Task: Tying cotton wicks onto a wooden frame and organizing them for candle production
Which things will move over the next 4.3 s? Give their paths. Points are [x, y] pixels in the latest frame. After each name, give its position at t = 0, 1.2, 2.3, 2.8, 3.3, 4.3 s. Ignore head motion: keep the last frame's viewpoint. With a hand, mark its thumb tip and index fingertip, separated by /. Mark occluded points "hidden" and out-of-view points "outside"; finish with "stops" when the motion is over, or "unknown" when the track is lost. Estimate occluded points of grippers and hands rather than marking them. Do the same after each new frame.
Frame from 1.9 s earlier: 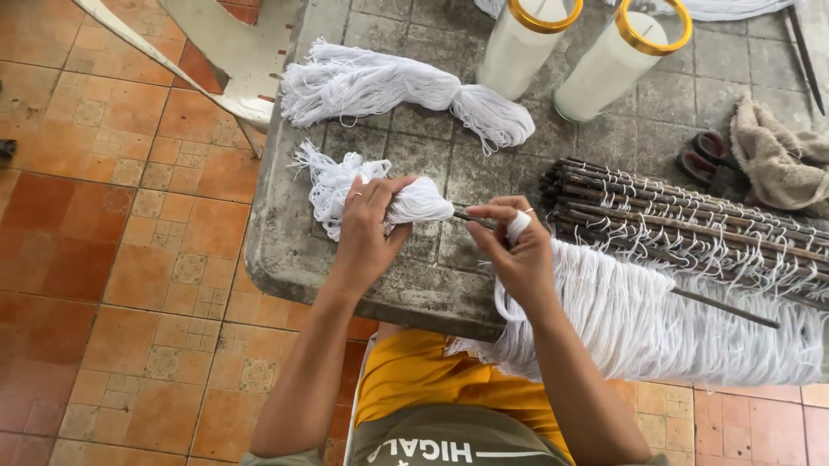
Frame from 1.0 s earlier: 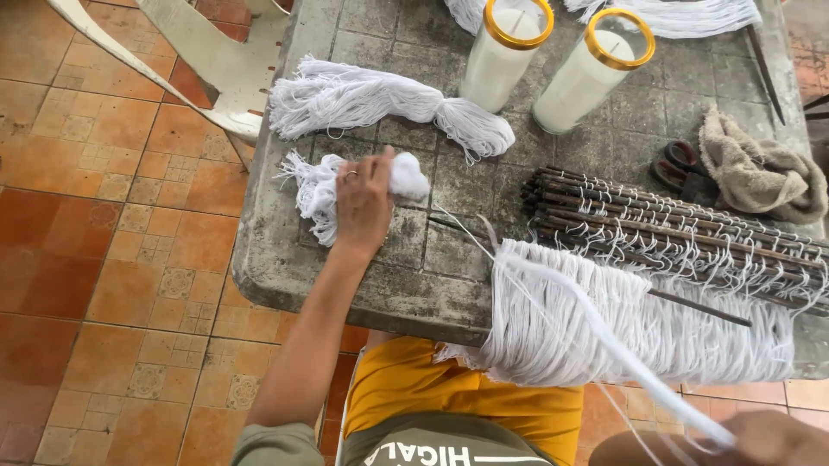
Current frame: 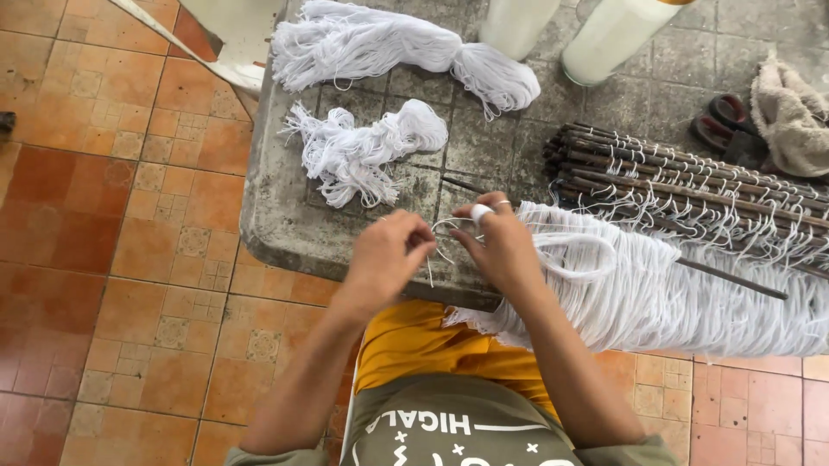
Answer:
bunch of knotted white wicks: [544, 242] [534, 238] [514, 250] [511, 249] [522, 242] [535, 214]
single white cotton wick: [439, 236] [424, 227] [475, 228] [472, 226] [479, 218] [469, 226]
left hand: [436, 249]/[429, 238] [409, 227]/[400, 217] [475, 229]/[469, 235] [468, 223]/[465, 231] [473, 237]/[485, 214] [448, 246]/[456, 241]
right hand: [457, 236]/[461, 222] [437, 235]/[444, 229] [475, 235]/[476, 227] [474, 236]/[476, 228] [490, 225]/[493, 217] [479, 218]/[477, 213]

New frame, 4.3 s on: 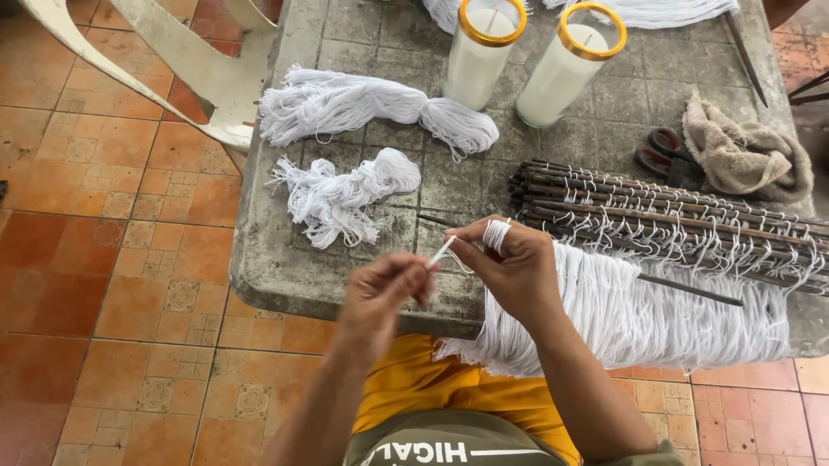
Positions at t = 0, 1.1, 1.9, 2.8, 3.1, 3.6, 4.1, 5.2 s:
bunch of knotted white wicks: [496, 237] [528, 244] [504, 249] [503, 248] [489, 253] [486, 254] [497, 254] [557, 357]
single white cotton wick: [440, 252] [480, 250] [463, 260] [463, 269] [465, 266] [458, 302] hidden hidden
left hand: [423, 271]/[430, 267] [481, 251]/[471, 246] [452, 249]/[457, 258] [457, 261]/[455, 265] [451, 248]/[453, 248] [469, 262]/[462, 263] [403, 189]/[390, 146] [378, 184]/[385, 158]
right hand: [448, 244]/[446, 239] [475, 247]/[482, 239] [481, 251]/[472, 262] [465, 266]/[458, 252] [446, 281]/[453, 279] [509, 227]/[469, 214] [513, 231]/[491, 250] [558, 339]/[564, 349]

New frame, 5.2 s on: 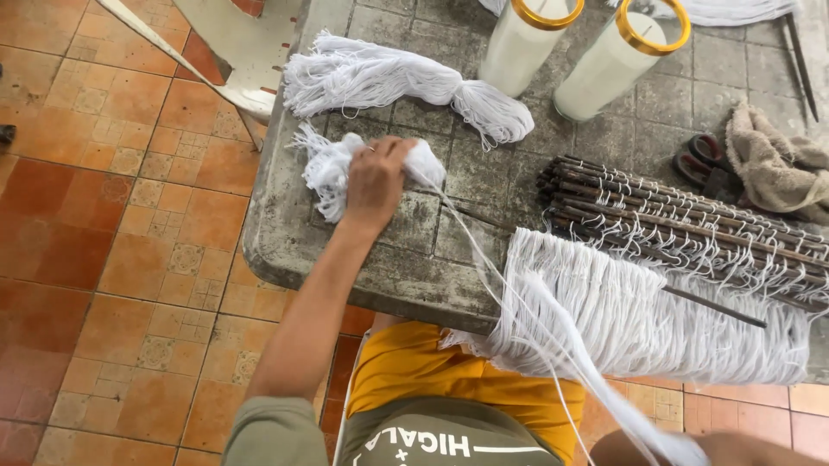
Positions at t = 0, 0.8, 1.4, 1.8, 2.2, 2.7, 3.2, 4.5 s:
bunch of knotted white wicks: [589, 369] [628, 217] [510, 236] [511, 237] [511, 244] [494, 246] [494, 228] [608, 205]
single white cotton wick: [508, 287] [484, 226] [422, 234] [419, 236] [404, 236] [373, 240] [413, 237] [488, 215]
left hand: [402, 165]/[411, 139] [394, 229]/[397, 211] [385, 239]/[378, 237] [372, 236]/[362, 238] [371, 236]/[365, 238] [348, 239]/[341, 244] [367, 252]/[362, 253] [429, 241]/[444, 253]
right hand: [592, 350]/[599, 362] [591, 214]/[602, 210] [458, 239]/[468, 240] [468, 244]/[478, 243] [423, 247]/[433, 236] [394, 240]/[405, 229] [511, 197]/[466, 186] [556, 192]/[556, 201]

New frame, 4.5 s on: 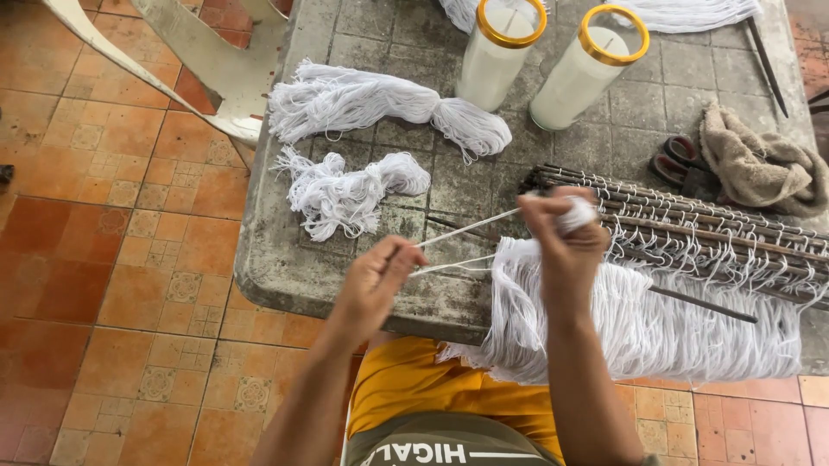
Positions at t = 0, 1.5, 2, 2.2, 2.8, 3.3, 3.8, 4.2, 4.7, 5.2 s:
bunch of knotted white wicks: [576, 215] [526, 259] [520, 250] [517, 254] [510, 247] [497, 241] [512, 254] [502, 246] [494, 257] [506, 265]
single white cotton wick: [464, 230] [451, 272] [479, 258] [476, 250] [473, 246] [460, 255] [453, 253] [461, 253] [469, 263] [459, 275]
left hand: [407, 258]/[424, 269] [462, 255]/[463, 251] [481, 265]/[471, 255] [468, 246]/[462, 250] [469, 249]/[471, 251] [445, 244]/[437, 243] [439, 246]/[430, 235] [454, 262]/[459, 241] [462, 252]/[466, 244] [482, 266]/[477, 264]
right hand: [526, 204]/[528, 213] [471, 268]/[474, 253] [470, 251]/[476, 241] [469, 259]/[473, 253] [485, 241]/[473, 252] [478, 243]/[466, 257] [463, 250]/[466, 249] [456, 264]/[455, 255] [465, 274]/[473, 285] [536, 227]/[490, 232]

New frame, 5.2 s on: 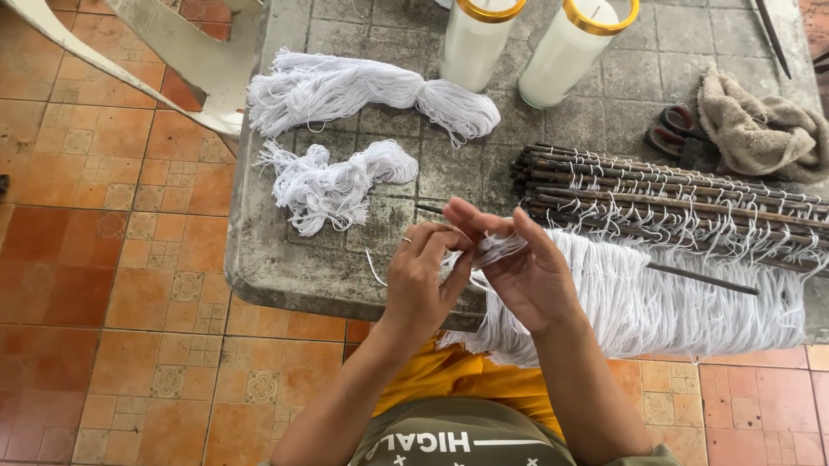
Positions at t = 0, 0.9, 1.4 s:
bunch of knotted white wicks: [495, 250] [503, 248] [469, 299]
left hand: [471, 252]/[465, 250] [490, 279]/[493, 258] [397, 189]/[391, 161]
right hand: [523, 209]/[476, 217] [543, 207]/[510, 200] [497, 226]/[468, 231]

